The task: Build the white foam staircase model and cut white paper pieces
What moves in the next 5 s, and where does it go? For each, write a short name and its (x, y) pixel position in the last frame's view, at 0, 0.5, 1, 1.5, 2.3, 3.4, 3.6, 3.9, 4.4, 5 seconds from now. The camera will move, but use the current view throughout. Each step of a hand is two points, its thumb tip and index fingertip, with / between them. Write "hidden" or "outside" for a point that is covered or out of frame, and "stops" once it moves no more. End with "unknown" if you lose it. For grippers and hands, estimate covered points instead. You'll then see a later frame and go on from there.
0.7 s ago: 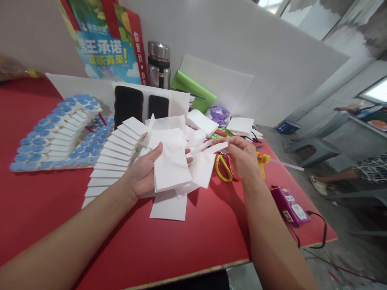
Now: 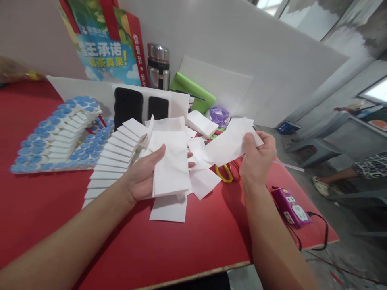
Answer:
stack of white paper pieces: (171, 164) (174, 170) (174, 170) (172, 169) (172, 169) (170, 163) (167, 166) (170, 173) (174, 168) (173, 165)
white paper piece: (230, 142) (175, 162) (175, 162) (174, 161) (171, 168) (170, 163) (166, 164) hidden hidden hidden
white paper piece: hidden (199, 219) (199, 219) (199, 219) (199, 219) (226, 128) (193, 138) (181, 158) (173, 163) (173, 165)
left hand: (169, 147)/(187, 150) (173, 149)/(196, 158) (170, 147)/(196, 155) (169, 144)/(198, 160) (171, 150)/(189, 155) (171, 153)/(182, 150) (173, 153)/(192, 157) (174, 148)/(198, 156) (156, 140)/(195, 157) (167, 149)/(185, 151)
right hand: (247, 133)/(251, 133) (184, 177)/(165, 183) (182, 181)/(164, 188) (179, 186)/(162, 188) (171, 203)/(166, 159) (218, 144)/(226, 141) (188, 163)/(192, 156) (180, 167)/(181, 167) (176, 173)/(179, 173) (214, 162)/(208, 153)

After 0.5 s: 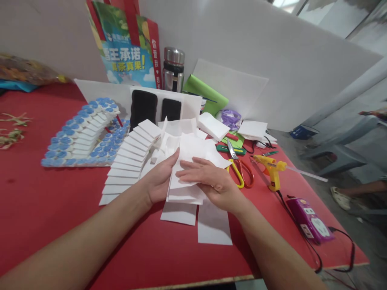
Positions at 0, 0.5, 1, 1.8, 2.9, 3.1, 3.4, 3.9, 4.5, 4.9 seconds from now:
stack of white paper pieces: (187, 171) (187, 171) (185, 170) (185, 170) (182, 164) (180, 166) (183, 174) (187, 169) (184, 166) (184, 166)
white paper piece: (189, 164) (188, 163) (187, 162) (184, 169) (182, 164) (178, 165) hidden hidden hidden hidden
white paper piece: (214, 222) (214, 222) (214, 222) (214, 222) (242, 131) (207, 140) (194, 159) (187, 165) stops
left hand: (186, 150)/(208, 160) (183, 148)/(209, 157) (183, 145)/(211, 162) (184, 151)/(201, 157) (184, 154)/(194, 151) (186, 154)/(204, 158) (188, 149)/(211, 159) (171, 140)/(209, 159) (180, 150)/(196, 153) (180, 150)/(197, 155)
right hand: (197, 179)/(179, 184) (195, 183)/(178, 189) (192, 187)/(176, 189) (184, 204)/(181, 160) (233, 148)/(241, 144) (202, 165)/(205, 158) (194, 168)/(194, 168) (190, 174)/(191, 174) (226, 165)/(219, 155) (211, 162)/(212, 151)

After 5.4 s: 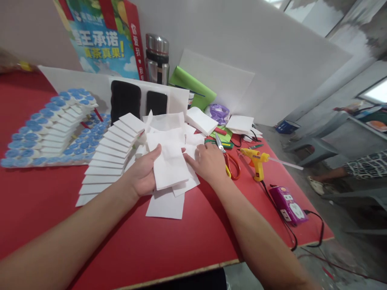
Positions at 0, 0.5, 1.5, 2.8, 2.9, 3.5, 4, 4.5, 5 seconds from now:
stack of white paper pieces: (169, 160) (171, 161) (175, 171) (173, 165) (165, 158) (167, 158) (173, 162) (173, 172) (174, 170)
white paper piece: (192, 152) (194, 150) (183, 153) (173, 162) (166, 155) (167, 157) (172, 162) hidden hidden
white paper piece: hidden hidden hidden hidden (193, 157) (193, 157) (214, 158) (179, 166) (176, 162)
left hand: (163, 146)/(180, 149) (165, 148)/(182, 152) (170, 149)/(183, 150) (170, 147)/(186, 151) (162, 141)/(179, 143) (163, 142)/(178, 143) (172, 147)/(185, 149) (183, 156)/(195, 156) (181, 155)/(194, 152)
right hand: (186, 153)/(198, 155) (192, 153)/(197, 153) (189, 155)/(201, 136) (191, 154)/(191, 143) (201, 149)/(201, 144) (204, 159)/(198, 156) (218, 146)/(223, 143) (197, 146)/(204, 140) (188, 161)/(188, 146)

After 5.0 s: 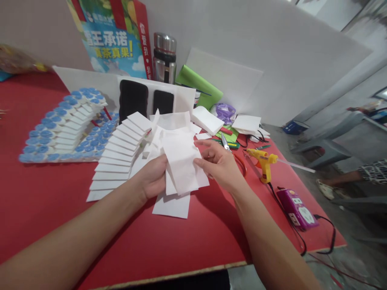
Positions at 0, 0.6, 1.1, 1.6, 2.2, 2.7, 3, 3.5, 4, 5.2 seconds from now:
stack of white paper pieces: (180, 168) (181, 164) (181, 164) (169, 152) (171, 156) (173, 157) (177, 160) (182, 184) (183, 182) (167, 155)
white paper piece: (182, 160) (181, 161) (181, 163) (169, 152) (170, 156) (173, 157) (177, 160) hidden hidden hidden
white paper piece: hidden hidden hidden (195, 159) (193, 167) (203, 146) (231, 169) (189, 176) (189, 174) (167, 155)
left hand: (187, 154)/(200, 151) (176, 140)/(199, 148) (186, 154)/(198, 155) (171, 142)/(182, 137) (173, 145)/(183, 142) (177, 147)/(189, 147) (183, 152)/(194, 151) (189, 151)/(205, 161) (198, 167)/(201, 167) (171, 146)/(186, 142)
right hand: (194, 161)/(194, 145) (194, 160)/(186, 154) (192, 160)/(186, 153) (209, 159)/(204, 151) (198, 168)/(185, 166) (213, 144)/(215, 143) (227, 140)/(229, 136) (195, 156)/(195, 156) (196, 155)/(196, 155) (196, 166)/(193, 160)

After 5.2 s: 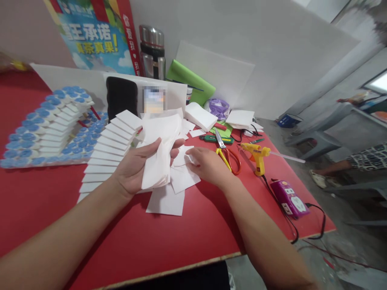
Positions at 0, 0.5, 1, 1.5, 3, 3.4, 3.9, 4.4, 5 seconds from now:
stack of white paper pieces: (159, 153) (168, 159) (168, 169) (170, 167) (163, 151) (168, 165) (173, 164) (174, 161) (172, 171)
white paper piece: (159, 153) (168, 159) hidden hidden hidden hidden hidden hidden hidden
white paper piece: (183, 158) (194, 149) (184, 161) (179, 162) (164, 151) hidden hidden hidden hidden
white paper piece: hidden hidden hidden hidden (208, 139) (185, 157) (179, 159) (176, 160) hidden
white paper piece: hidden hidden hidden hidden hidden hidden hidden (217, 138) (174, 153)
left hand: (162, 144)/(178, 139) (172, 149)/(187, 149) (179, 155)/(189, 153) (164, 140)/(189, 151) (162, 138)/(177, 137) (176, 150)/(187, 150) (163, 138)/(189, 148) (172, 147)/(186, 151) (174, 149)/(187, 148)
right hand: (190, 163)/(186, 157) (203, 145)/(200, 147) (188, 143)/(190, 145) (181, 148)/(183, 153) (216, 133)/(217, 134) (190, 144)/(192, 146) (184, 148)/(185, 150) (220, 134)/(219, 135) (189, 151)/(192, 151)

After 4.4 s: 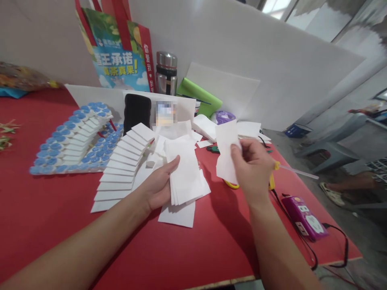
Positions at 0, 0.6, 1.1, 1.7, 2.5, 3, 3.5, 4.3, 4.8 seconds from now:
stack of white paper pieces: (184, 171) (182, 182) (183, 177) (183, 173) (184, 188) (182, 173) (181, 171) (180, 181) (178, 174)
white paper piece: (227, 151) (184, 164) (186, 169) (184, 170) (186, 186) (183, 173) (182, 171) hidden hidden
small white paper piece: hidden hidden hidden hidden (160, 148) (212, 142) (208, 154) (180, 159) (177, 165)
left hand: (182, 158)/(195, 161) (184, 160)/(196, 159) (185, 159)/(198, 159) (171, 146)/(196, 154) (187, 164)/(193, 160) (187, 166)/(193, 161) (185, 163)/(191, 158) (176, 153)/(193, 157) (170, 148)/(194, 154)
right hand: (230, 147)/(229, 148) (199, 162)/(201, 162) (192, 163)/(199, 167) (190, 167)/(196, 170) (153, 150)/(151, 144) (238, 133)/(242, 134) (217, 159)/(218, 144) (196, 174)/(174, 168) (189, 183)/(168, 180)

